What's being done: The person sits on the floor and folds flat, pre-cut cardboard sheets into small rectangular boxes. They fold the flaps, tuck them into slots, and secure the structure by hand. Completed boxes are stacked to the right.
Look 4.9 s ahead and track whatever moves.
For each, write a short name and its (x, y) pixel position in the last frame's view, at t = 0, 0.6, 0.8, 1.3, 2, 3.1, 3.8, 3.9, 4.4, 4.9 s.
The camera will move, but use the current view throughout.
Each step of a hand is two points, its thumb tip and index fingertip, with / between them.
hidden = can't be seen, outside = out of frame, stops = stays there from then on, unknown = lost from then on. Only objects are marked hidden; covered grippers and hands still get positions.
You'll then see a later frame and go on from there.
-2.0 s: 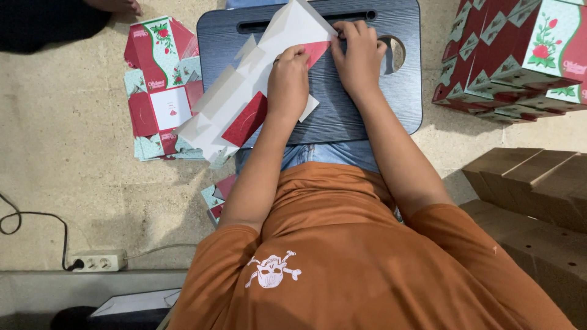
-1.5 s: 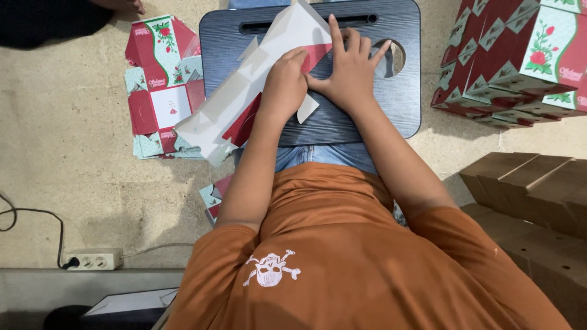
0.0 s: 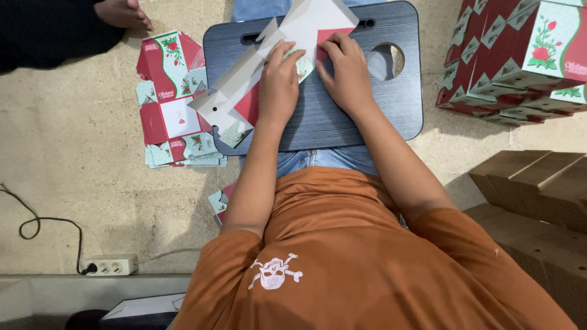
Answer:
red and mint floral cardboard box: (268, 72) (267, 72) (266, 68) (277, 73) (272, 77) (272, 70) (279, 69) (283, 62) (285, 43) (299, 34)
left hand: (291, 66)/(304, 52) (289, 66)/(299, 40) (298, 60)/(293, 34) (301, 74)/(304, 50) (303, 80)/(309, 60) (300, 60)/(304, 49) (221, 85)/(215, 72) (224, 108)/(224, 99) (265, 76)/(271, 58) (280, 63)/(292, 56)
right hand: (317, 63)/(321, 47) (296, 79)/(316, 33) (294, 93)/(315, 30) (371, 30)/(369, 14) (347, 24)/(354, 27) (355, 19)/(357, 13) (333, 46)/(338, 32) (337, 40)/(346, 31) (344, 31)/(348, 32) (328, 46)/(337, 16)

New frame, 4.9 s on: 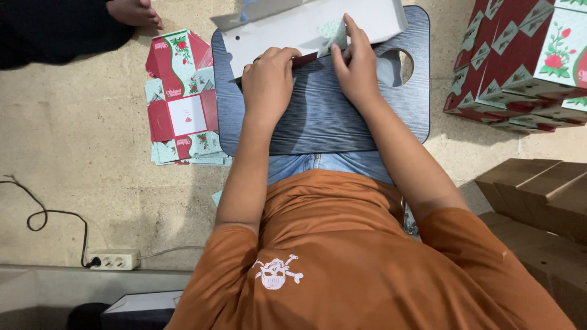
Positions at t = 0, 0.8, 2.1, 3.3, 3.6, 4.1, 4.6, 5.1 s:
red and mint floral cardboard box: (307, 33) (306, 41) (318, 35) (317, 34) (323, 32) (325, 34) (326, 35) (320, 35)
left hand: (288, 63)/(299, 56) (300, 65)/(311, 37) (299, 78)/(299, 67) (280, 83)/(269, 62) (294, 70)/(300, 59) (288, 62)/(285, 48) (290, 63)/(296, 40) (298, 69)/(285, 42)
right hand: (336, 46)/(346, 15) (328, 52)/(319, 32) (343, 48)/(333, 41) (332, 52)/(322, 37) (332, 53)/(324, 44) (333, 59)/(316, 47) (330, 63)/(312, 47) (316, 69)/(320, 49)

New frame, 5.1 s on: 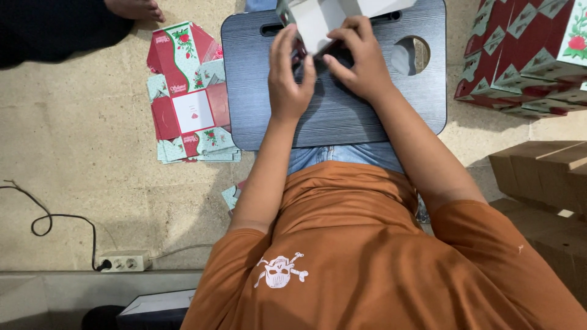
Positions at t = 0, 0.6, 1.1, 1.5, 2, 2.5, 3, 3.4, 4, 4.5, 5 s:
red and mint floral cardboard box: (330, 20) (323, 29) (315, 35) (301, 36) (299, 38) (280, 37) (280, 36) (283, 32) (280, 31) (287, 30) (288, 32)
left hand: (307, 57)/(293, 29) (310, 59)/(282, 28) (313, 66)/(261, 28) (291, 56)/(270, 35) (300, 61)/(270, 37) (244, 54)/(245, 46) (248, 59)/(243, 50) (299, 55)/(295, 50) (294, 54)/(287, 52) (299, 61)/(309, 48) (282, 56)/(284, 43)
right hand: (326, 57)/(329, 35) (343, 41)/(344, 17) (311, 82)/(317, 53) (311, 70)/(314, 56) (313, 72)/(324, 64) (315, 61)/(330, 59) (314, 62)/(330, 53) (316, 60)/(337, 53) (326, 57)/(339, 55) (325, 46)/(338, 45) (322, 49)/(338, 46)

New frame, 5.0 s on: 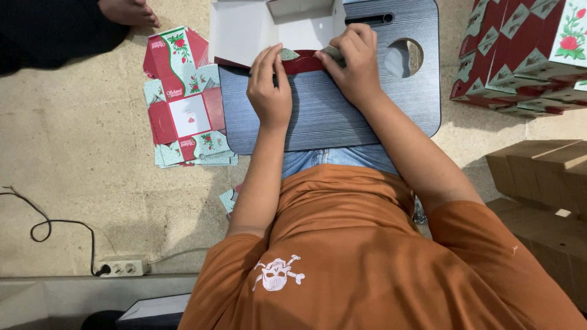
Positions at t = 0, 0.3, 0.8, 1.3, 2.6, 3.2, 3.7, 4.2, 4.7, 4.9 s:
red and mint floral cardboard box: (283, 35) (280, 32) (286, 34) (286, 35) (279, 35) (283, 30) (282, 29) (277, 29) (301, 5) (305, 0)
left hand: (277, 58)/(279, 46) (288, 59)/(302, 47) (305, 64)/(301, 67) (309, 63)/(304, 54) (283, 56)/(283, 52) (295, 59)/(294, 55) (287, 70)/(298, 63) (269, 70)/(272, 62) (268, 71)/(266, 53) (270, 66)/(262, 48)
right hand: (317, 51)/(333, 48) (312, 56)/(332, 54) (315, 61)/(320, 53) (316, 57)/(321, 52) (321, 55)/(305, 48) (320, 60)/(308, 53) (312, 63)/(302, 54) (315, 59)/(301, 54) (334, 43)/(322, 32) (329, 45)/(322, 35)

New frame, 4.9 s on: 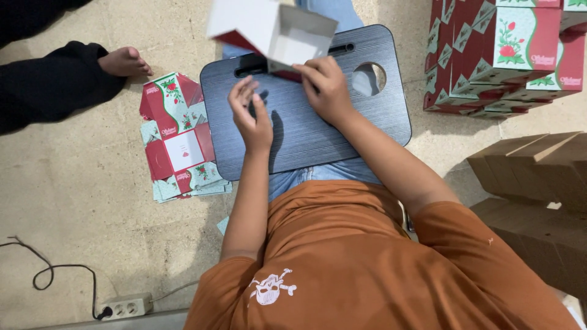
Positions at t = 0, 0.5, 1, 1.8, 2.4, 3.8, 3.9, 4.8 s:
red and mint floral cardboard box: (277, 39) (253, 60) (277, 70) (276, 73) (282, 75) (304, 56) (304, 56) (275, 62)
left hand: (253, 96)/(245, 82) (260, 91)/(229, 81) (259, 96)/(242, 77) (259, 95)/(245, 76) (261, 98)/(239, 77) (294, 101)/(250, 67) (303, 108)/(260, 66) (287, 96)/(247, 65)
right hand: (303, 73)/(296, 65) (293, 97)/(283, 90) (314, 69)/(303, 51) (306, 78)/(303, 54) (313, 69)/(308, 56) (337, 42)/(344, 24) (336, 43)/(343, 28) (312, 94)/(299, 52)

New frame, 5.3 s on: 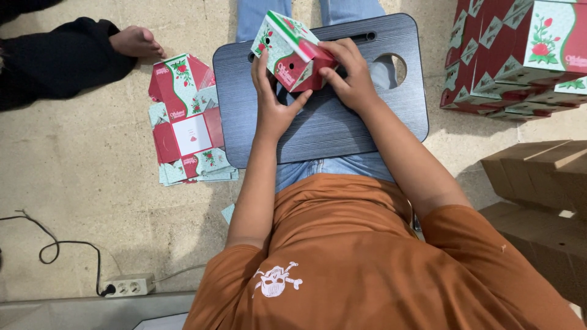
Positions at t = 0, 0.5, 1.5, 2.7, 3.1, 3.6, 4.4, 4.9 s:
red and mint floral cardboard box: (292, 53) (291, 51) (291, 56) (294, 53) (298, 53) (295, 53) (279, 54) (287, 51)
left hand: (309, 91)/(263, 54) (307, 89)/(264, 54) (311, 97)/(254, 68) (300, 88)/(259, 49) (299, 88)/(263, 48) (294, 87)/(269, 53) (263, 85)/(261, 58) (284, 90)/(254, 49)
right hand: (322, 68)/(320, 44) (320, 67)/(319, 44) (322, 82)/(309, 48) (316, 68)/(316, 41) (321, 64)/(320, 40) (315, 74)/(311, 42) (321, 85)/(323, 32) (308, 76)/(308, 58)

